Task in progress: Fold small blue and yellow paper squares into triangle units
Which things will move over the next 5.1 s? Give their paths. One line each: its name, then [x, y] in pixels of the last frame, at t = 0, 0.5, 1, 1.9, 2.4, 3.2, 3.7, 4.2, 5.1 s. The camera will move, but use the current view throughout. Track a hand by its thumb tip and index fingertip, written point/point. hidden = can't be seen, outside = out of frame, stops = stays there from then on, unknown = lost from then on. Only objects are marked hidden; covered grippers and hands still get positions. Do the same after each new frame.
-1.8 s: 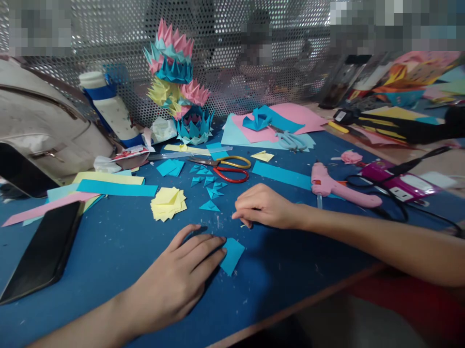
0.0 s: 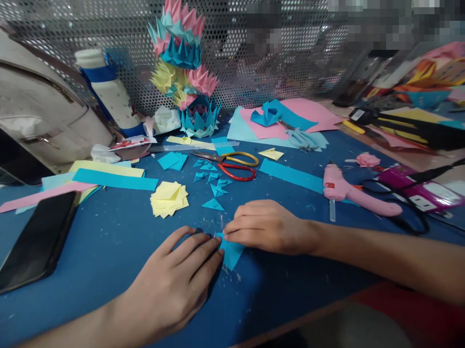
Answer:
left hand: [211, 273]/[225, 254] [210, 271]/[224, 253] [210, 271]/[223, 253] [213, 270]/[225, 253] [210, 271]/[225, 255] [208, 270]/[231, 245] [210, 272]/[231, 245] [209, 273]/[233, 247] [208, 271]/[230, 257]
right hand: [235, 239]/[227, 239] [235, 240]/[226, 240] [237, 240]/[229, 242] [232, 242]/[230, 238] [232, 244]/[230, 241] [232, 243]/[228, 242] [229, 241]/[216, 235] [235, 240]/[224, 237] [230, 238]/[234, 231]

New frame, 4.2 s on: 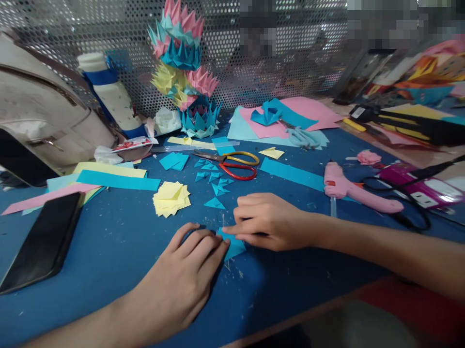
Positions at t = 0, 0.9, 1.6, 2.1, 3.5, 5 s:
small blue folded paper: [232, 246] [235, 248] [239, 250] [240, 251] [239, 250] [235, 238]
left hand: [212, 270]/[235, 244] [212, 268]/[232, 255] [217, 285]/[238, 268] [219, 275]/[234, 257] [216, 274]/[237, 247] [221, 275]/[244, 252]
right hand: [237, 238]/[226, 236] [232, 236]/[236, 230] [232, 236]/[233, 237] [236, 240]/[232, 240] [242, 240]/[236, 239] [239, 241]/[245, 238]

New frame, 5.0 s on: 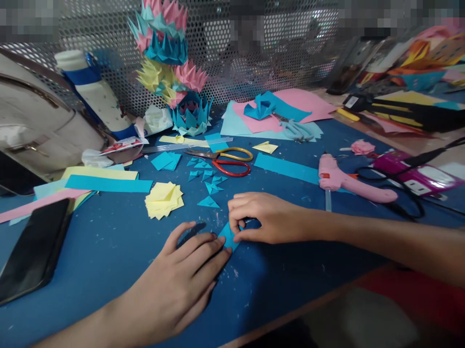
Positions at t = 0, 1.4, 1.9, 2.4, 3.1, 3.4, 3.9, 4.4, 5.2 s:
right hand: [232, 240]/[239, 236] [245, 251]/[241, 250] [245, 248]/[250, 244] [255, 243]/[262, 246] [235, 232]/[239, 221] [235, 232]/[239, 222] [242, 229]/[236, 221] [240, 225]/[234, 220] [236, 228]/[235, 225]

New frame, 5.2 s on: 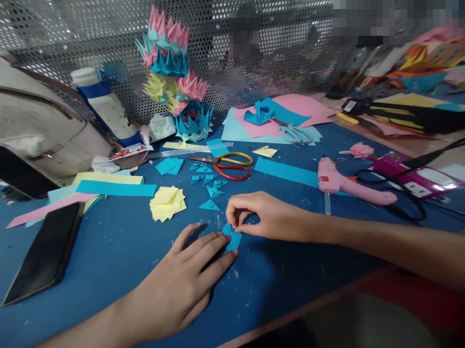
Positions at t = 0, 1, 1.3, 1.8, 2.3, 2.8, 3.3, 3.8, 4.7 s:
left hand: [209, 274]/[239, 254] [214, 279]/[236, 254] [214, 278]/[236, 254] [216, 280]/[236, 253] [214, 276]/[239, 253] [212, 275]/[239, 253] [211, 275]/[239, 254] [211, 275]/[239, 254] [218, 283]/[235, 258]
right hand: [236, 229]/[235, 227] [232, 231]/[235, 233] [234, 238]/[231, 237] [234, 239]/[234, 243] [238, 232]/[232, 240] [243, 230]/[233, 235] [251, 229]/[242, 238] [241, 229]/[225, 232] [235, 250]/[231, 239]

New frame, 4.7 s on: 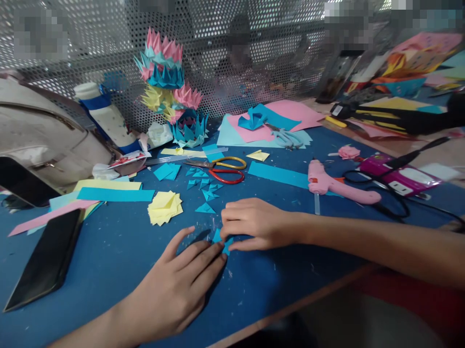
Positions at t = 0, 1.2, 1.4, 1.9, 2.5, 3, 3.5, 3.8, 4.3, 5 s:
left hand: [212, 282]/[228, 258] [210, 272]/[221, 241] [203, 262]/[218, 236] [206, 279]/[224, 261] [211, 278]/[224, 253] stops
right hand: [228, 250]/[225, 240] [232, 250]/[230, 244] [229, 239]/[231, 237] [224, 234]/[222, 226] [222, 230]/[223, 231] [224, 225]/[222, 230] [225, 225]/[222, 231] [223, 231]/[221, 232] [228, 231]/[236, 234] [222, 232]/[223, 232]

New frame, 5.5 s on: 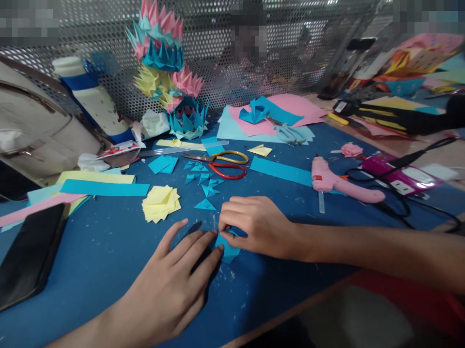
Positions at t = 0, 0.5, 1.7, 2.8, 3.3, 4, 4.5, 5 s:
thin wooden toothpick: [229, 228] hidden hidden [241, 225] hidden hidden hidden hidden
left hand: [211, 280]/[225, 250] [213, 281]/[227, 249] [229, 314]/[243, 256] [231, 311]/[243, 252] [228, 306]/[242, 254] [227, 303]/[242, 250] stops
right hand: [221, 230]/[227, 231] [230, 241]/[244, 237] [234, 241]/[239, 239] [256, 254]/[242, 252] [239, 240]/[237, 241] [233, 241]/[236, 237] [240, 238]/[237, 239] [234, 242]/[231, 237]

